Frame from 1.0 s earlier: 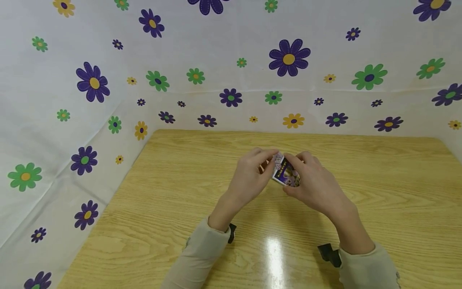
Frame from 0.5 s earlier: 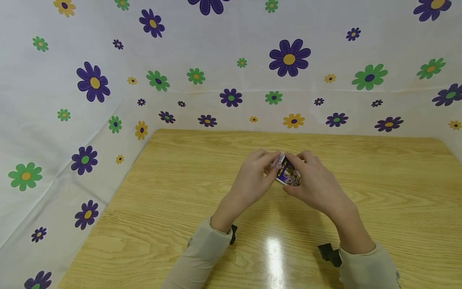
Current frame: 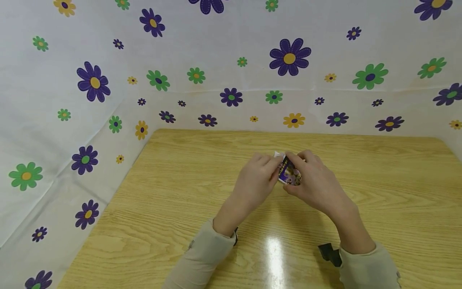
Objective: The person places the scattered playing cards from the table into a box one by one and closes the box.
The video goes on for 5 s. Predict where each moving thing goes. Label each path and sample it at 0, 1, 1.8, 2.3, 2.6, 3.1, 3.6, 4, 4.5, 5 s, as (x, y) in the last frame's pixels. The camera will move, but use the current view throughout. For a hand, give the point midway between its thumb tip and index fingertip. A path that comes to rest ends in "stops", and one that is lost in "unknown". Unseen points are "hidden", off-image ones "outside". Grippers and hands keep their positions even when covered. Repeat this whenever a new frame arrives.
purple playing card box: (289, 171) (292, 166) (288, 162) (282, 169) (282, 167) (281, 167) (282, 169) stops
left hand: (271, 163) (275, 165) (267, 155) (260, 150) (258, 147) (258, 147) (259, 151) stops
right hand: (275, 168) (277, 163) (274, 157) (279, 152) (282, 149) (279, 147) (280, 149) (280, 150) (279, 151) (280, 147)

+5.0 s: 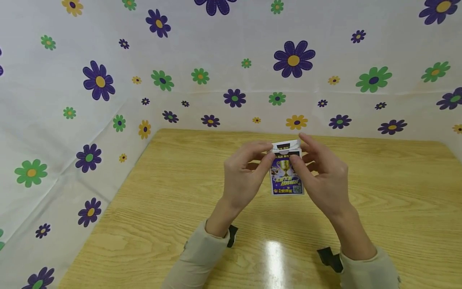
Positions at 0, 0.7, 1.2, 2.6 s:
purple playing card box: (287, 171) (287, 171) (287, 172) (280, 160)
left hand: (264, 152) (264, 152) (264, 153) (257, 144)

